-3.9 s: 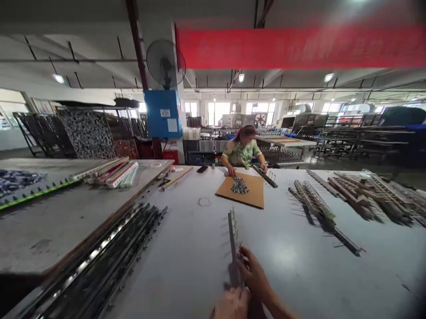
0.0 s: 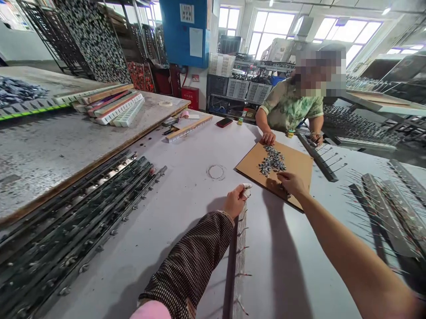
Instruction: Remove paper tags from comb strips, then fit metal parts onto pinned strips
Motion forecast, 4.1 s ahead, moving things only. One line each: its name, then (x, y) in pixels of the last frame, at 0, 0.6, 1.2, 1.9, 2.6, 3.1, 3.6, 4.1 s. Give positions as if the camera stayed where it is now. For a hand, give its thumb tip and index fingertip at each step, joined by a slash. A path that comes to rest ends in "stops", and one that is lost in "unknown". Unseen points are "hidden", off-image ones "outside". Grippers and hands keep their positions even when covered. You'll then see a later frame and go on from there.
grey metal strip with pins: (238, 257) (238, 252) (239, 249) (238, 253) (238, 252) (238, 248) (237, 241) (237, 240)
small metal part: (278, 175) (263, 181) (251, 183) stops
right hand: (277, 176)/(276, 176) (269, 181)/(265, 180) (254, 183)/(252, 182) (255, 183)/(254, 182) (254, 184)/(253, 183) (251, 186)/(250, 185) stops

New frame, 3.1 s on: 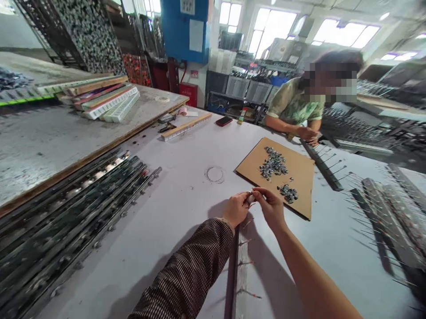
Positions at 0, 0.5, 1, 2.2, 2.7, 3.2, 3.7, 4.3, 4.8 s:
grey metal strip with pins: (238, 261) (237, 253) (238, 251) (244, 210) (239, 269) (238, 270) (238, 263) (237, 267) (234, 262)
small metal part: (253, 191) (252, 189) (252, 188) (250, 180) (255, 184) (253, 188) (253, 187) (251, 186) (248, 183)
small metal part: hidden hidden hidden (286, 183) (270, 199) (253, 198) (251, 199) (253, 196) (248, 194)
left hand: (250, 198)/(255, 199) (251, 196)/(254, 197) (250, 196)/(255, 195) (250, 198)/(242, 192) (254, 202)/(254, 199) (250, 204)/(252, 203) (250, 204)/(252, 204) (249, 203)/(251, 204) (246, 199)/(248, 200)
right hand: (254, 192)/(252, 191) (254, 190)/(252, 190) (254, 189)/(250, 191) (289, 175)/(283, 180) (272, 203)/(270, 199) (259, 200)/(258, 196) (254, 201)/(253, 199) (255, 199)/(251, 196) (264, 188)/(262, 184)

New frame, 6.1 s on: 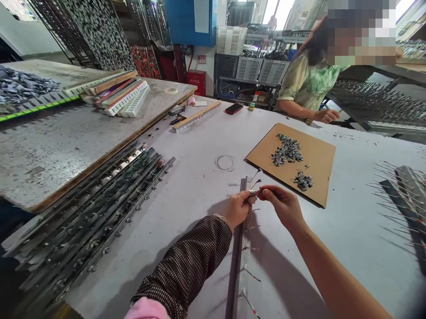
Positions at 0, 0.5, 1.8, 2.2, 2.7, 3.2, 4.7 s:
grey metal strip with pins: (241, 241) (243, 242) (239, 240) (238, 239) (238, 239) (238, 224) (241, 220)
small metal part: (260, 169) (260, 170) (257, 166) (256, 165) (255, 166) (255, 162) (256, 156)
small metal part: (260, 180) (260, 181) (257, 174) (256, 173) (255, 175) (254, 172) (255, 165)
small metal part: (259, 192) (255, 193) (256, 185) (255, 185) (254, 186) (252, 182) (252, 175)
small metal part: hidden hidden (277, 196) (257, 199) (255, 201) (250, 195) (251, 188)
left hand: (254, 198)/(259, 194) (255, 198)/(257, 201) (252, 204)/(256, 199) (254, 205)/(257, 201) (253, 205)/(254, 208) (248, 200)/(251, 202) (250, 210)/(249, 203)
right hand: (263, 191)/(260, 190) (258, 194)/(254, 194) (276, 198)/(274, 194) (260, 202)/(258, 200) (258, 203)/(255, 202) (253, 197)/(248, 196) (300, 167)/(299, 164)

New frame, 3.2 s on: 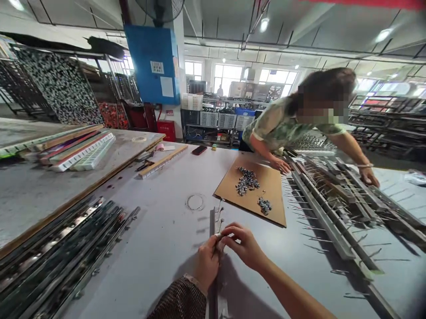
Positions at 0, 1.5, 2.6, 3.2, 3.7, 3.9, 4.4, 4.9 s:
grey metal strip with pins: (215, 275) (217, 269) (215, 302) (215, 302) (215, 303) (215, 302) (209, 298) (210, 294)
small metal part: (222, 221) (221, 212) (223, 219) (223, 220) (223, 220) (221, 218) (216, 214) (217, 214)
small metal part: (220, 236) (221, 227) (225, 234) (226, 235) (225, 234) (224, 232) (217, 227) (220, 227)
small metal part: hidden hidden (229, 250) (226, 254) (223, 255) (227, 246) (220, 239) (223, 240)
small metal part: hidden hidden hidden hidden hidden hidden (244, 270) (227, 271)
left hand: (221, 242)/(225, 242) (223, 253)/(224, 245) (225, 257)/(229, 248) (226, 258)/(230, 260) (226, 259)/(228, 262) (223, 254)/(227, 252) (213, 263)/(213, 251) (222, 274)/(227, 261)
right hand: (223, 238)/(219, 237) (260, 195)/(259, 193) (229, 253)/(230, 249) (228, 254)/(227, 252) (226, 256)/(225, 253) (240, 247)/(240, 247) (248, 269)/(247, 256) (228, 272)/(229, 264)

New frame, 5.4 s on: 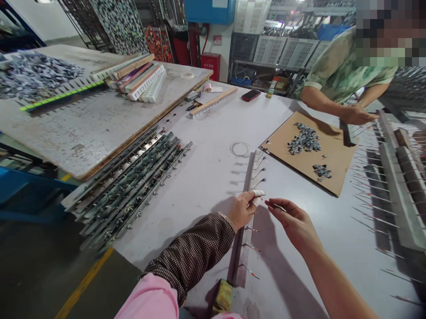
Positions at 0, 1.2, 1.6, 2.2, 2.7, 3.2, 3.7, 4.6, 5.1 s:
grey metal strip with pins: (246, 211) (246, 210) (246, 211) (246, 209) (247, 196) (245, 199) (243, 200) stops
small metal part: (268, 143) (268, 143) (267, 143) (269, 142) (263, 130) (260, 132) (259, 134) stops
small metal part: (266, 150) (266, 150) (265, 150) (267, 149) (262, 137) (260, 139) (259, 141) stops
small metal part: (264, 158) (265, 158) (264, 158) (265, 157) (260, 146) (259, 147) (259, 148) stops
small metal part: (264, 169) (264, 169) (264, 170) (264, 169) (258, 156) (258, 158) stops
small metal part: (264, 180) (265, 180) (265, 180) (265, 179) (259, 166) (258, 167) stops
small metal part: (268, 203) (265, 194) (264, 195) (260, 194) (260, 179) (260, 180) stops
small metal part: hidden (313, 247) (313, 247) (313, 247) (321, 242) (280, 201) (260, 196) (255, 197) (254, 198)
left hand: (260, 200)/(265, 194) (260, 200)/(263, 196) (260, 200)/(262, 199) (258, 199)/(260, 202) (251, 184)/(253, 177) (258, 201)/(262, 196) stops
right hand: (274, 207)/(273, 202) (268, 199)/(270, 193) (266, 200)/(267, 196) (262, 198)/(259, 196) (320, 242)/(313, 236) (282, 206)/(281, 203) (264, 200)/(265, 196) stops

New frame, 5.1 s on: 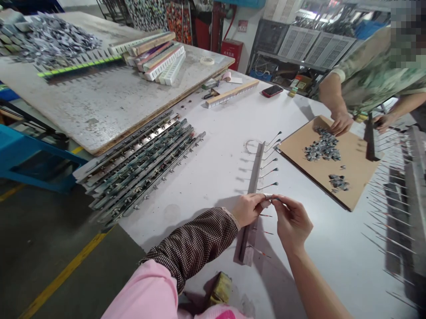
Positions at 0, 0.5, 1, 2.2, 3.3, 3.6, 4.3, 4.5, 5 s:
grey metal strip with pins: (252, 198) (252, 199) (258, 189) (260, 192) (255, 193) stops
small metal part: (280, 132) (280, 132) (285, 123) (287, 124) (284, 129) stops
small metal part: (279, 140) (279, 140) (283, 130) (285, 130) (283, 136) stops
small metal part: (276, 148) (277, 148) (281, 138) (282, 139) (281, 144) stops
small metal part: (276, 159) (276, 159) (277, 149) (280, 149) (279, 154) stops
small metal part: (276, 169) (276, 169) (276, 159) (278, 159) (278, 164) stops
small metal part: (276, 183) (276, 183) (276, 171) (276, 172) (278, 177) stops
small metal part: (270, 198) (267, 197) (277, 185) (277, 187) (277, 193) stops
handful of small metal parts: hidden hidden (349, 178) (360, 176) (288, 215) (291, 214) (297, 215) (289, 218) (288, 217)
left hand: (269, 203)/(275, 199) (267, 201)/(270, 202) (270, 190)/(274, 189) (268, 205)/(273, 202) (271, 211)/(272, 210) (271, 211)/(274, 209) (271, 211)/(274, 212) (270, 211)/(271, 213) (269, 208)/(270, 211)
right hand: (275, 203)/(279, 199) (272, 200)/(270, 197) (306, 190)/(309, 182) (372, 163)/(367, 167) (282, 207)/(279, 211) (280, 206)/(279, 211) (280, 207)/(276, 204) (274, 212)/(271, 207) (275, 208)/(273, 205)

